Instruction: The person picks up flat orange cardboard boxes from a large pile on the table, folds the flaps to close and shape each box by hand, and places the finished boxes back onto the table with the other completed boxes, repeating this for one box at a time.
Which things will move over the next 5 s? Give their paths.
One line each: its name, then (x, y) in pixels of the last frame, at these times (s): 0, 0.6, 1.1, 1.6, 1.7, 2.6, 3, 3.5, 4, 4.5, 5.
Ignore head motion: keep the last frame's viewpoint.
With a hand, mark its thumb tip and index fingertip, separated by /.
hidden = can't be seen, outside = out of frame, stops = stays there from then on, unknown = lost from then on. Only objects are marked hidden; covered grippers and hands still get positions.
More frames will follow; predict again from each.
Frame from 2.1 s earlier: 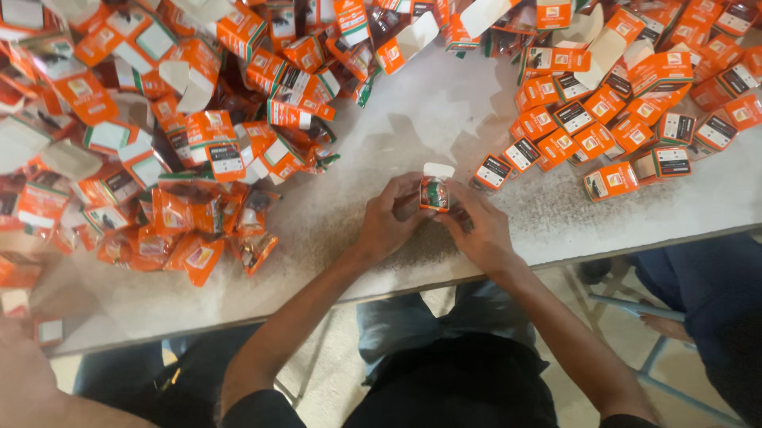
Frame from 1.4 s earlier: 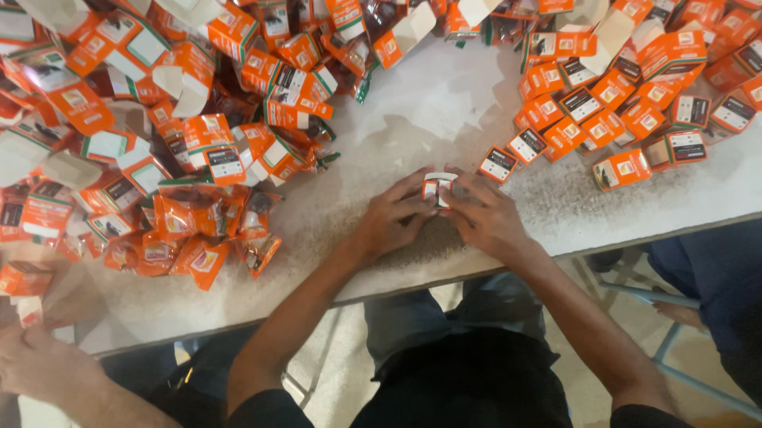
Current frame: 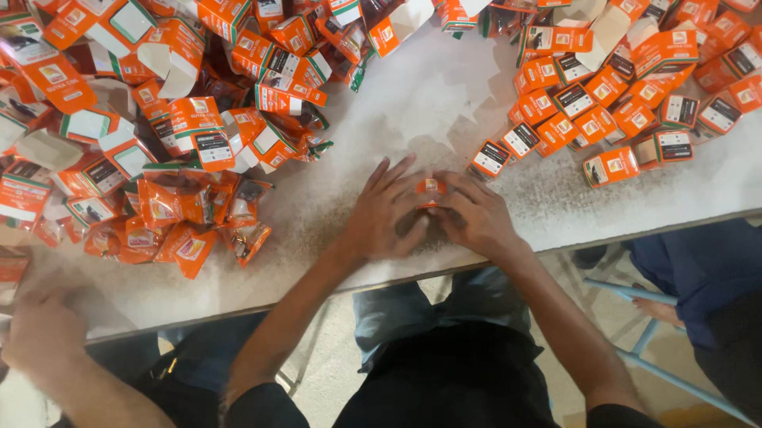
orange cardboard box: (431, 193) (433, 192) (433, 195) (562, 164) stops
orange cardboard box: hidden hidden hidden hidden hidden (358, 163) (350, 169) (368, 168) (355, 140) (370, 151) (368, 154)
orange plastic packet: hidden hidden hidden hidden hidden (354, 96) (371, 144) (377, 183) (404, 139) (367, 150) (367, 155)
left hand: (422, 225)/(436, 195) outside/(611, 373) (547, 377)/(558, 335) (255, 151)/(239, 116) (262, 159)/(248, 120) (353, 198)/(350, 172) (331, 170)/(313, 152) (347, 161)/(353, 131) (367, 160)/(341, 110) (370, 176)/(365, 131) (372, 178)/(359, 135)
right hand: (435, 214)/(435, 200) (424, 211)/(434, 200) (420, 209)/(430, 200) (541, 178)/(552, 163) (485, 195)/(490, 176) (352, 116)/(347, 77) (386, 151)/(386, 135) (362, 190)/(368, 143) (401, 142)/(404, 114) (366, 185)/(368, 142) (371, 158)/(368, 142)

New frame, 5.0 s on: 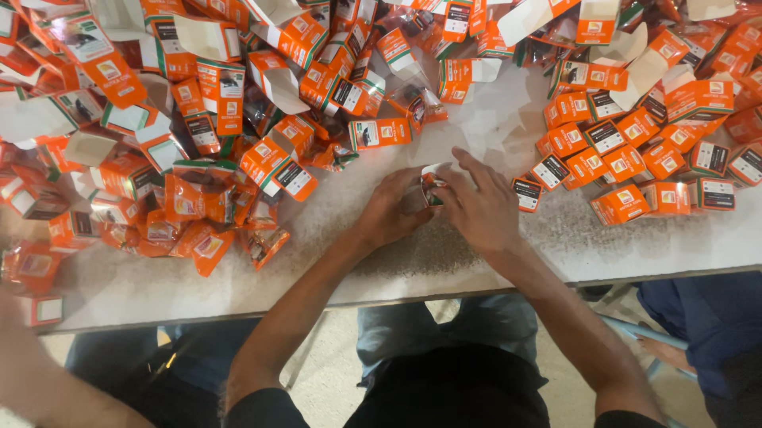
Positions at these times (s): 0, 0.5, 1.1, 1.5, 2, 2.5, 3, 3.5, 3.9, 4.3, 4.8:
orange cardboard box: (436, 188) (435, 183) (420, 187) (414, 184) (411, 184) (408, 185) (409, 183) (406, 178) (397, 175) stops
orange plastic packet: (435, 189) (434, 189) (420, 194) (412, 190) (410, 191) (407, 191) (407, 190) (405, 178) (396, 180) hidden hidden
left hand: (435, 213)/(429, 167) (415, 212)/(417, 157) outside/(501, 425) (430, 379)/(464, 391) outside (363, 332)/(469, 338) (390, 247)/(392, 204) (402, 198)/(389, 163) (393, 192)/(373, 160) (397, 205)/(391, 171) (390, 199)/(383, 190)
right hand: (440, 193)/(437, 175) (417, 213)/(429, 175) (413, 208)/(422, 179) (405, 206)/(413, 176) (402, 207)/(410, 178) (399, 206)/(407, 176) (396, 209)/(405, 174) (406, 201)/(409, 166) (395, 195)/(398, 163) (399, 200)/(399, 176) (405, 194)/(408, 189)

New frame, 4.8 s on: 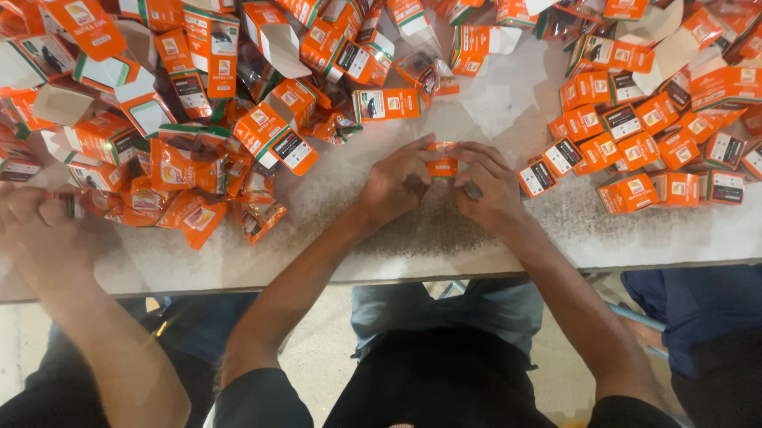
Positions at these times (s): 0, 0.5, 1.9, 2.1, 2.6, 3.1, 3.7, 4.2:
orange cardboard box: (442, 159) (436, 156) (469, 127) stops
orange cardboard box: (386, 105) (386, 105) (355, 114) (378, 139) (439, 174) (442, 170) (433, 170) (430, 172)
orange plastic packet: (431, 77) (431, 77) (406, 66) (423, 94) (467, 167) (440, 179) (430, 177) (428, 179)
left hand: (434, 184)/(431, 174) (435, 176)/(439, 155) (360, 123)/(345, 76) (409, 156)/(374, 106) (445, 200)/(442, 151) (435, 201)/(436, 155) (428, 201)/(429, 157) (432, 201)/(430, 158)
right hand: (452, 178)/(459, 174) (450, 168)/(446, 153) (414, 101)/(400, 54) (396, 115)/(389, 81) (463, 179)/(474, 159) (454, 197)/(441, 156) (438, 195)/(435, 164) (427, 208)/(432, 166)

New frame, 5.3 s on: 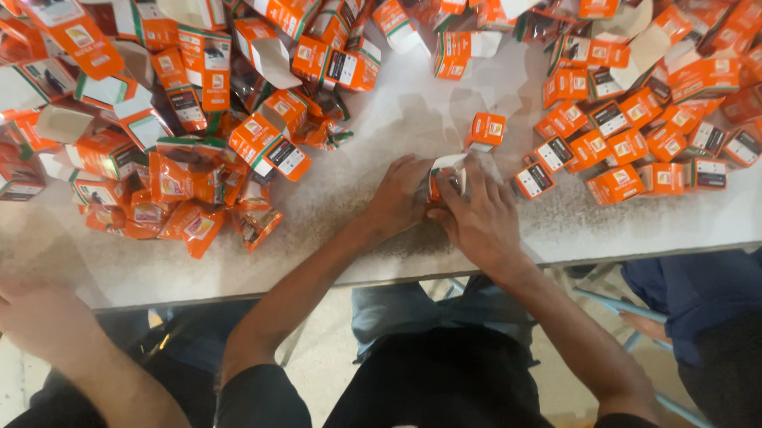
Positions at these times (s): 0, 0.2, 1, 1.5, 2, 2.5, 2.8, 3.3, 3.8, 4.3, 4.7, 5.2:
orange cardboard box: (445, 181) (443, 181) (428, 183) (259, 191) stops
orange cardboard box: (455, 53) (455, 53) (455, 53) (455, 53) (400, 118) (338, 194) (379, 167) (403, 176) (404, 178) (396, 170) stops
orange plastic packet: (443, 185) (440, 185) (427, 188) (271, 196) stops
orange plastic packet: hidden hidden (324, 132) (324, 132) (324, 132) (389, 179) (423, 204) (411, 168) (407, 180) (398, 177) (396, 179) hidden
left hand: (438, 205)/(444, 160) (431, 203)/(439, 158) (432, 210)/(416, 160) (278, 246)/(257, 228) (394, 173)/(371, 106) (356, 223)/(324, 176) (399, 190)/(370, 155) (408, 206)/(398, 166) (408, 204)/(393, 161) (398, 202)/(386, 155) (395, 193)/(387, 159) (387, 199)/(391, 183)
right hand: (432, 213)/(441, 176) (428, 211)/(439, 173) (446, 204)/(460, 161) (422, 113)/(429, 60) (386, 136)/(398, 96) (317, 159)/(300, 122) (432, 223)/(435, 207) (420, 185)/(418, 158) (399, 197)/(408, 184) (390, 199)/(398, 166) (406, 197)/(405, 168) (405, 203)/(398, 181)

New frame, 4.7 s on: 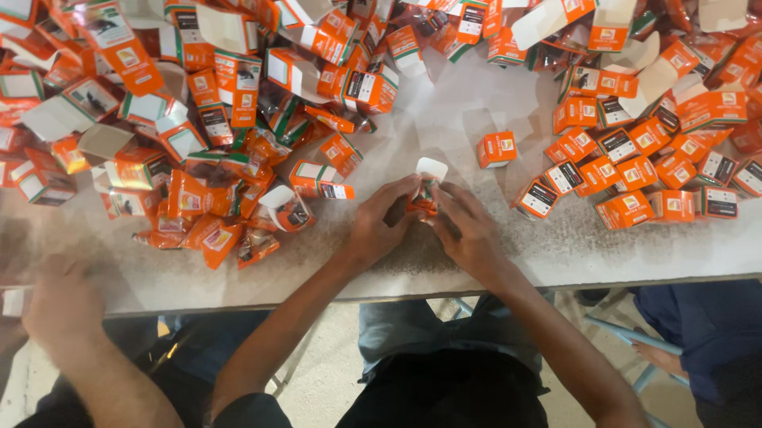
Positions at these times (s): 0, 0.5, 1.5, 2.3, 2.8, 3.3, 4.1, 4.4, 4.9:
orange cardboard box: (425, 194) (424, 198) (423, 210) (485, 192) (567, 158) (577, 136) (558, 143) stops
orange cardboard box: (320, 182) (320, 182) (320, 182) (326, 186) (383, 221) (405, 225) (417, 195) (434, 192) (425, 197)
orange plastic packet: hidden hidden hidden hidden hidden hidden (483, 143) (440, 192) (437, 202)
left hand: (421, 215)/(415, 181) (412, 222)/(418, 206) (414, 228)/(415, 216) (346, 196)/(343, 168) (408, 235)/(377, 192) (409, 235)/(393, 173) (427, 217)/(414, 178) (438, 227)/(431, 197) (441, 228)/(427, 178)
right hand: (433, 220)/(434, 190) (431, 226)/(426, 204) (431, 223)/(426, 211) (480, 209)/(489, 195) (565, 173)/(577, 166) (576, 137)/(587, 122) (501, 136)/(510, 126) (452, 221)/(441, 201) (463, 214)/(446, 186)

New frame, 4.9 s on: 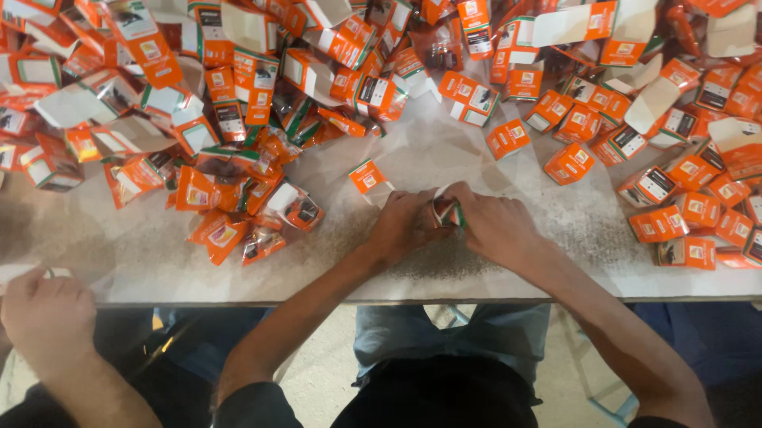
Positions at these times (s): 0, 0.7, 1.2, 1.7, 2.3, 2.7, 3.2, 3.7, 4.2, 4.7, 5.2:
orange cardboard box: (445, 208) (438, 199) (444, 201) (446, 199) (443, 210) (438, 207) (437, 207) (542, 175) stops
orange cardboard box: (368, 178) (368, 178) (368, 178) (368, 178) (368, 178) (368, 178) (368, 178) (377, 186) (354, 269) (339, 263) (342, 249)
left hand: (449, 238)/(438, 188) (445, 224)/(435, 181) (444, 228)/(434, 183) (434, 223)/(429, 188) (427, 220)/(429, 216) (433, 235)/(437, 212) (427, 231)/(422, 223) (366, 207)/(382, 181) (383, 272)/(367, 243) stops
right hand: (471, 226)/(456, 197) (442, 198)/(447, 186) (430, 241)/(439, 196) (440, 224)/(464, 184) (452, 224)/(451, 213) (452, 219)/(448, 207) (448, 225)/(441, 211) (525, 196)/(530, 175) (235, 157)/(224, 54) (318, 138)/(319, 94) (247, 71)/outside

